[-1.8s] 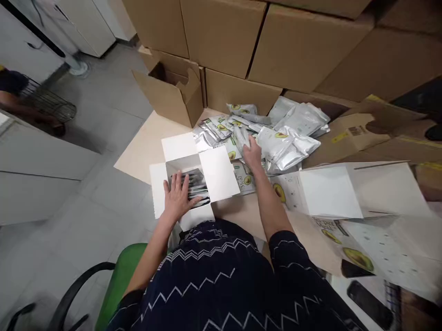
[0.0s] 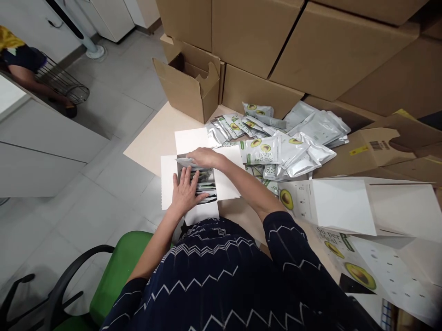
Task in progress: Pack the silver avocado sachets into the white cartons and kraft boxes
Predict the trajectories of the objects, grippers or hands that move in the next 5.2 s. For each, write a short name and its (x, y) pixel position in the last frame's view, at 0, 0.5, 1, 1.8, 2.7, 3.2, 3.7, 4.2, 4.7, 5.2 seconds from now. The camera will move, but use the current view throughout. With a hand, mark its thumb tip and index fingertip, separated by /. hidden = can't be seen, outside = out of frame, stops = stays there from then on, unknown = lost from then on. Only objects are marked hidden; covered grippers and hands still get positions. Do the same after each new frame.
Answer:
large silver avocado sachet: (261, 150) (261, 150) (261, 150) (261, 150) (246, 145) (219, 137) (188, 159) (200, 167) hidden hidden
left hand: (208, 192)/(198, 171) (207, 192)/(197, 171) (208, 191)/(197, 169) (203, 179)/(193, 163) (202, 166)/(192, 162) (203, 176)/(195, 165) (202, 177)/(195, 167) (204, 177)/(194, 162) stops
right hand: (193, 163)/(189, 163) (188, 168)/(196, 175) (208, 144)/(201, 144) (258, 151)/(283, 140) unknown

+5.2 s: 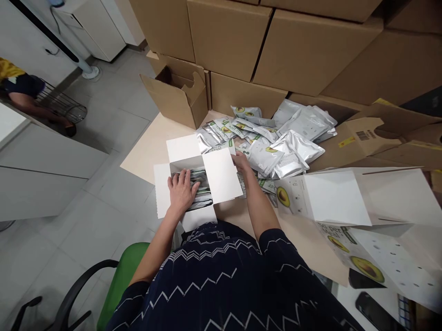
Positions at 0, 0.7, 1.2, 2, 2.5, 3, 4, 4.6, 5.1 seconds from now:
large silver avocado sachet: (227, 148) (244, 153) (185, 160) (185, 169) (191, 172) hidden hidden hidden hidden
large silver avocado sachet: (264, 156) (264, 156) (264, 156) (264, 156) (264, 156) (263, 157) (234, 131) (176, 165) (179, 166)
right hand: (229, 155)/(234, 155) (248, 157)/(247, 152) (198, 158)/(192, 154) (193, 166)/(194, 170) (193, 165)/(190, 168) (265, 162)/(286, 155) (241, 145)/(241, 137) (191, 164)/(188, 165) (189, 169)/(189, 169)

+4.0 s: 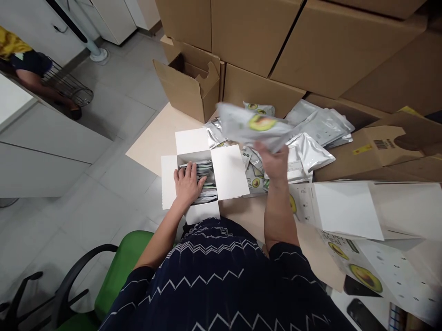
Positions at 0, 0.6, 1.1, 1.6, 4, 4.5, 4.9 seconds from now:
white avocado carton: (200, 177) (198, 177) (197, 176) (198, 179) (194, 165) (190, 160) (191, 161)
large silver avocado sachet: (254, 126) (185, 157) (187, 158) (187, 162) hidden hidden hidden
right hand: (256, 143)/(256, 134) (200, 158)/(196, 159) (197, 163)/(196, 163) (192, 162)/(193, 161) (214, 166)/(213, 157) (217, 175)/(214, 174) (211, 168)/(218, 143)

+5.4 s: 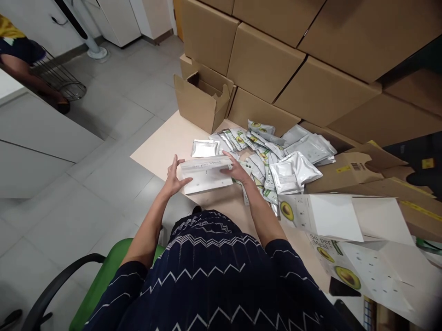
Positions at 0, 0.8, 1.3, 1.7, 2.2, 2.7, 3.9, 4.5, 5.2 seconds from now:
white avocado carton: (205, 174) (182, 179) (161, 149) (168, 137) (186, 120) (192, 115) stops
open kraft box: (204, 100) (204, 100) (204, 100) (202, 100) (261, 100) (227, 150) (203, 178) (218, 191) (215, 192)
left hand: (192, 179)/(178, 157) (182, 195)/(166, 176) (164, 162)/(150, 143) (164, 145)/(156, 127) (179, 126)/(177, 107) (187, 118)/(185, 107) (185, 205)/(186, 207) (217, 224)/(216, 218) (213, 224)/(207, 227)
right hand: (220, 171)/(223, 151) (199, 190)/(199, 173) (195, 126)/(200, 116) (212, 102)/(212, 105) (277, 141)/(272, 146) (259, 179)/(255, 172) (255, 174)/(245, 169) (236, 188)/(230, 170) (222, 161)/(220, 161)

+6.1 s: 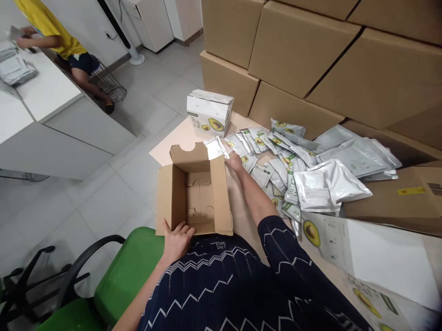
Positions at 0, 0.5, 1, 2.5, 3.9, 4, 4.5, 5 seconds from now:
open kraft box: (195, 193) (194, 192) (197, 189) (217, 185) (218, 184) stops
small avocado pouch with white spout: (260, 176) (260, 176) (260, 176) (260, 176) (265, 179) (269, 175) (234, 192) (216, 210)
left hand: (188, 233)/(193, 234) (193, 229)/(193, 232) (197, 226)/(196, 230) (214, 221)/(212, 209) (216, 221)/(216, 219) stops
right hand: (225, 159)/(229, 155) (223, 158)/(227, 157) (223, 158)/(222, 160) (213, 220)/(218, 221) (263, 176)/(266, 174) (268, 174)/(269, 172) (242, 194)/(241, 192) (218, 216)/(216, 214)

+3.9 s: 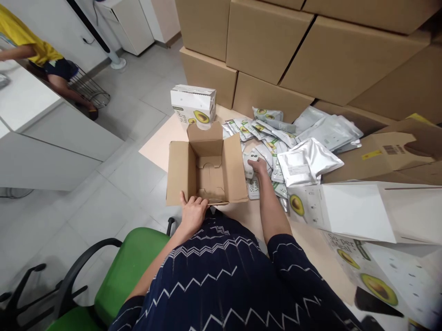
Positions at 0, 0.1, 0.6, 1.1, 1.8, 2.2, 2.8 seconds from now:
open kraft box: (207, 170) (208, 169) (206, 168) (208, 168) (207, 169) (186, 172) (201, 170)
small avocado pouch with white spout: (251, 164) (254, 159) (219, 168) (208, 196) (216, 199) (199, 199) (209, 198)
left hand: (208, 205)/(209, 203) (208, 205)/(209, 204) (207, 205)/(209, 204) (206, 205)/(209, 205) (206, 205)/(208, 199) (190, 207)/(194, 203) (200, 204)/(205, 199)
right hand: (249, 160)/(252, 159) (253, 157)/(254, 156) (225, 167)/(225, 166) (210, 200)/(208, 199) (211, 193)/(205, 192) (242, 155)/(240, 154) (228, 144)/(226, 144)

